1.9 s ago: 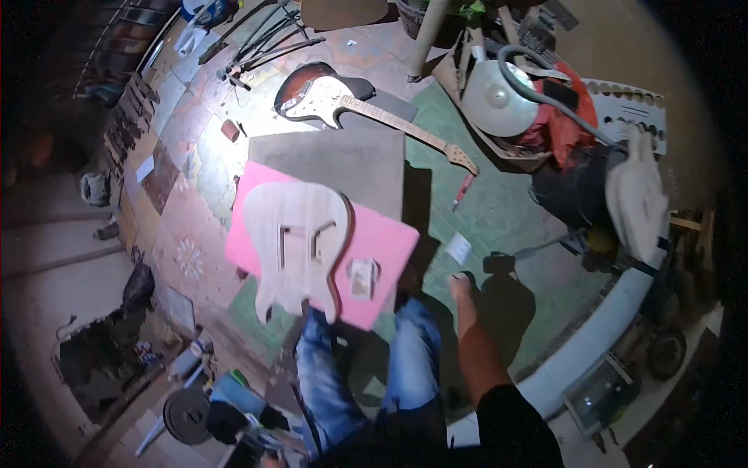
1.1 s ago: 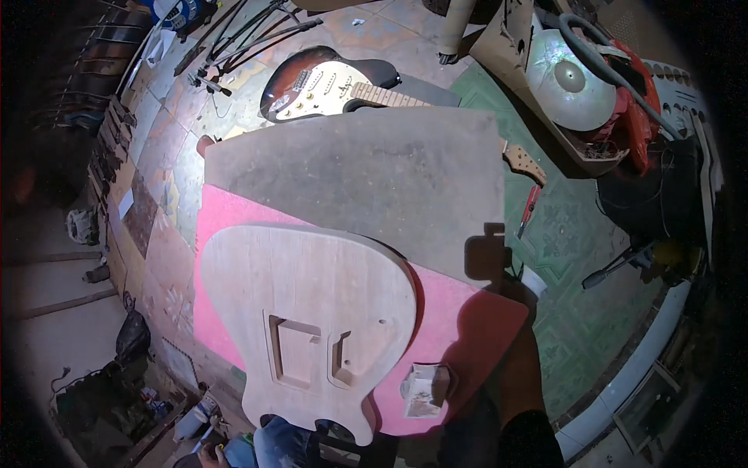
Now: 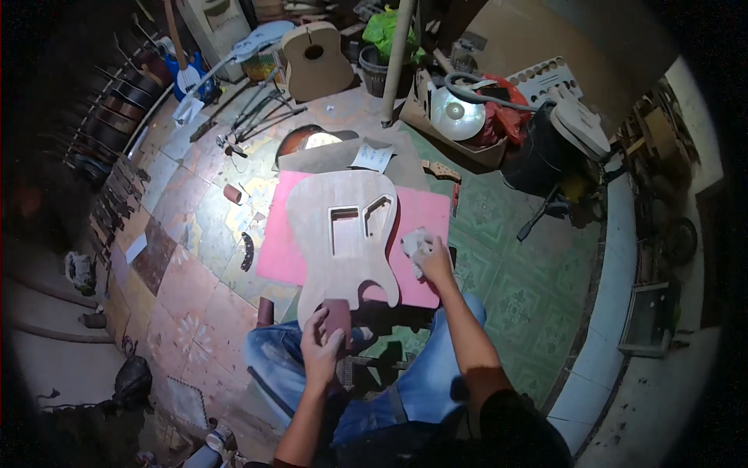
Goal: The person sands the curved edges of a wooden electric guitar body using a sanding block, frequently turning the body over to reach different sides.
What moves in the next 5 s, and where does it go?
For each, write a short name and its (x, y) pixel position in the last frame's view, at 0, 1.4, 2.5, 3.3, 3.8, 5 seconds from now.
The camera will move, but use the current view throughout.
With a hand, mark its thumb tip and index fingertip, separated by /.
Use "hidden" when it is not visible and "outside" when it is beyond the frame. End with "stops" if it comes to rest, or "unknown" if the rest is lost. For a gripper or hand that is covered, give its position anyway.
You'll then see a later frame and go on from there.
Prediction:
unfinished wooden electric guitar body: (344, 234) (344, 234) (344, 234) (344, 234) (344, 234) (302, 233)
white sanding block: (417, 247) (359, 373) (375, 352) (414, 316) (415, 301) (408, 298)
reddish-brown sandpaper piece: (335, 318) (333, 351) (355, 335) (415, 297) (418, 272) (409, 268)
dark plastic stool: (372, 370) hidden hidden (374, 363) (368, 343) hidden
left hand: (339, 333)/(325, 311) (334, 370)/(323, 345) (352, 342)/(334, 326) (382, 386)/(369, 383) (381, 329)/(371, 331) (244, 279)/(235, 291)
right hand: (416, 255)/(426, 239) (364, 330)/(339, 348) (371, 327)/(347, 334) (428, 295)/(407, 293) (438, 276)/(420, 270) (415, 268)/(405, 268)

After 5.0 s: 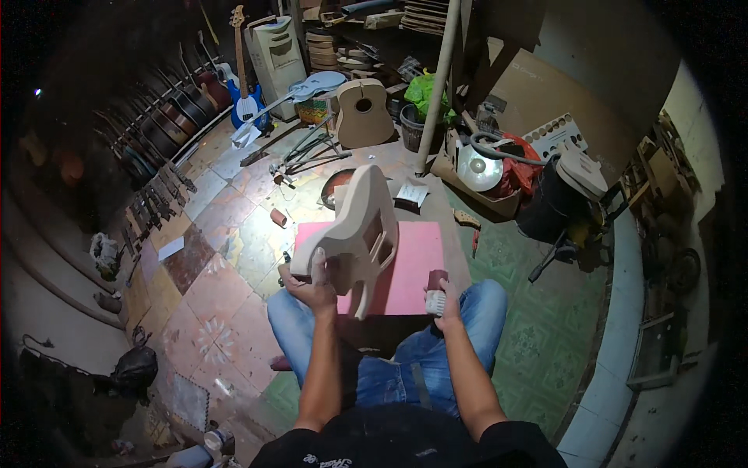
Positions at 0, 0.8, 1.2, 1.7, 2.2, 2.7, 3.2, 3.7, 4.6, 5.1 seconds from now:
unfinished wooden electric guitar body: (360, 234) (358, 251) (386, 256) (368, 254) (378, 255) (384, 259) (383, 267) (387, 279) (393, 280) (393, 277)
white sanding block: (436, 302) (425, 281) (437, 283) (406, 269) (411, 289) (441, 232) (408, 253) (412, 261) (442, 231) (425, 253)
reddish-brown sandpaper piece: (437, 280) hidden hidden (403, 264) hidden hidden hidden hidden hidden hidden
pink mat: (372, 268) (372, 268) (372, 268) (372, 268) (390, 260) (387, 252) stops
left hand: (316, 253)/(304, 264) (338, 263)/(311, 257) (381, 264)/(358, 242) (377, 253)/(366, 230) (368, 259)/(338, 240) (371, 275)/(353, 248) (376, 289)/(357, 264) (381, 307)/(364, 286) (381, 305)/(368, 285) (388, 309)/(371, 287)
right hand: (442, 279)/(434, 280) (415, 282)/(432, 273) (428, 269)/(437, 263) (406, 269)/(412, 261) (417, 287)/(419, 285) (435, 237)/(446, 219) (416, 249)/(420, 226) (416, 263)/(416, 238) (434, 239)/(438, 218) (425, 254)/(429, 234)

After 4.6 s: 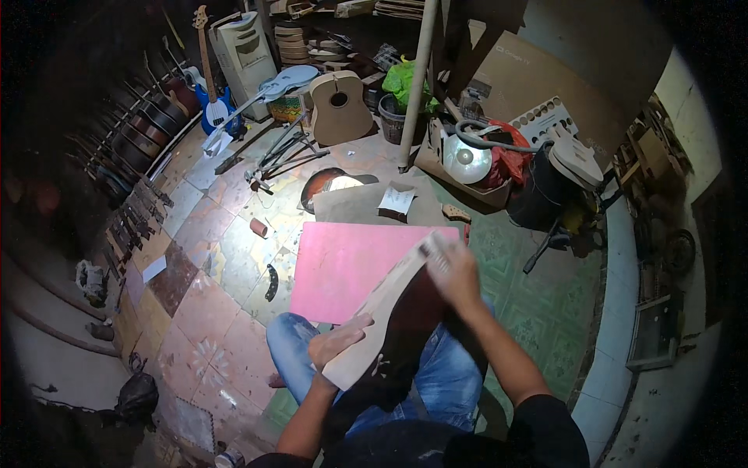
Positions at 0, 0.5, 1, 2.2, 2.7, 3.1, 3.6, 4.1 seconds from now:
unfinished wooden electric guitar body: (386, 311) (386, 309) (386, 307) (389, 309) (368, 292) (377, 286) (382, 280) (383, 280)
white sanding block: (435, 252) (417, 278) (415, 278) (430, 260) (395, 275) (399, 296) (406, 278) (407, 272)
left hand: (375, 347)/(360, 329) (383, 350)/(363, 331) (381, 348)/(360, 328) (383, 346)/(365, 326) (360, 317)/(346, 305) (389, 311)/(361, 282) (401, 316)/(368, 275) (393, 304)/(370, 275)
right hand: (426, 261)/(430, 238) (418, 279)/(421, 257) (418, 279)/(420, 258) (423, 268)/(424, 251) (401, 273)/(407, 253) (394, 298)/(401, 270) (401, 294)/(406, 264) (399, 288)/(402, 261)

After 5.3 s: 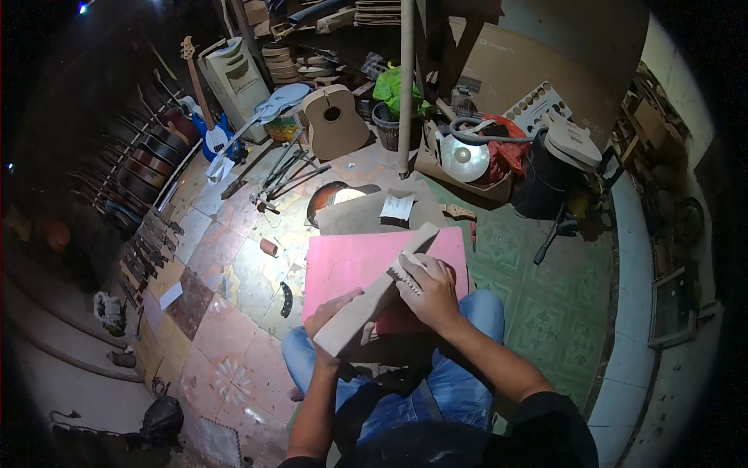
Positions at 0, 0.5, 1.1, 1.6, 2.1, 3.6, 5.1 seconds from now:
unfinished wooden electric guitar body: (376, 295) (371, 290) (378, 291) (382, 303) (397, 290) (346, 277) (379, 287)
white sanding block: (406, 271) (406, 258) (403, 271) (424, 252) (463, 225) (445, 279) (459, 254)
left hand: (377, 315)/(358, 295) (371, 314)/(347, 295) (372, 318)/(348, 297) (381, 331)/(358, 311) (369, 323)/(354, 302) (299, 258)/(271, 274) (443, 275)/(437, 252)
right hand: (412, 269)/(415, 243) (403, 268)/(412, 251) (406, 266)/(411, 247) (419, 269)/(418, 252) (447, 235)/(448, 221) (451, 255)/(438, 248) (455, 265)/(462, 246)

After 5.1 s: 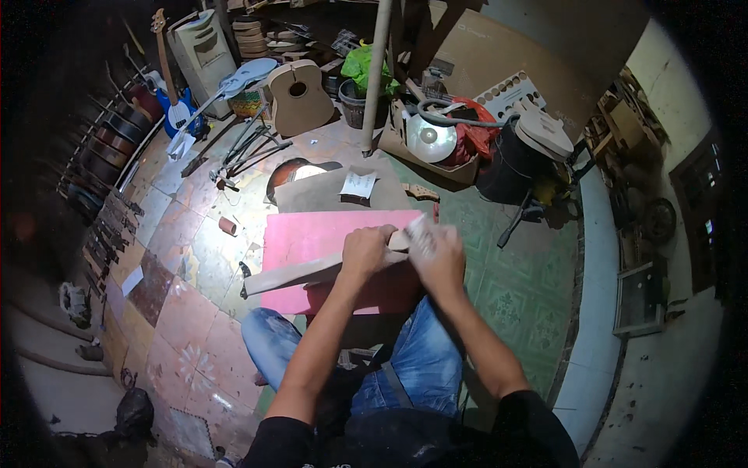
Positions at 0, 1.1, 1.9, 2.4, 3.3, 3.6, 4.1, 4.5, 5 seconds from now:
white sanding block: (420, 235) (419, 241) (399, 242) (400, 238) (417, 224) (434, 211) (412, 220) (420, 219) (432, 216)
left hand: (403, 256)/(396, 233) (403, 254)/(393, 230) (403, 244)/(389, 230) stops
right hand: (415, 247)/(423, 227) (419, 239)/(430, 222) (407, 242)/(415, 219) (403, 240)/(410, 220) (407, 230)/(417, 215) (423, 215)/(431, 202) (410, 219)/(419, 206) (410, 227)/(420, 208) (413, 227)/(423, 212)

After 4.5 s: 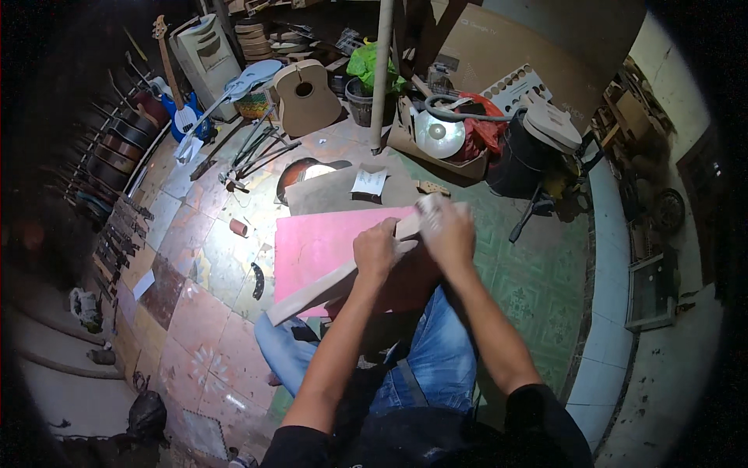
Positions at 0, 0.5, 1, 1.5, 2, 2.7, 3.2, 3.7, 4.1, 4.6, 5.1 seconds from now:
white sanding block: (429, 214) (441, 211) (439, 214) (425, 222) (397, 242) (438, 214) (451, 209) (442, 204) (440, 208) (434, 214) (428, 212)
left hand: (410, 240)/(394, 225) (411, 241)/(398, 224) (412, 243)/(398, 225) (410, 243)/(396, 224) (404, 241)/(391, 225) (411, 243)/(392, 227) (414, 246)/(394, 227) (411, 249)/(401, 219) (416, 263)/(401, 226) (397, 246)/(383, 224) (396, 238)/(382, 219)
right hand: (420, 223)/(428, 203) (422, 223)/(431, 208) (424, 224)/(433, 205) (421, 224)/(430, 204) (406, 243)/(409, 214) (422, 225)/(427, 207) (431, 217)/(438, 200) (432, 208)/(439, 202) (433, 209)/(438, 203) (423, 219)/(436, 207) (410, 226)/(419, 203)

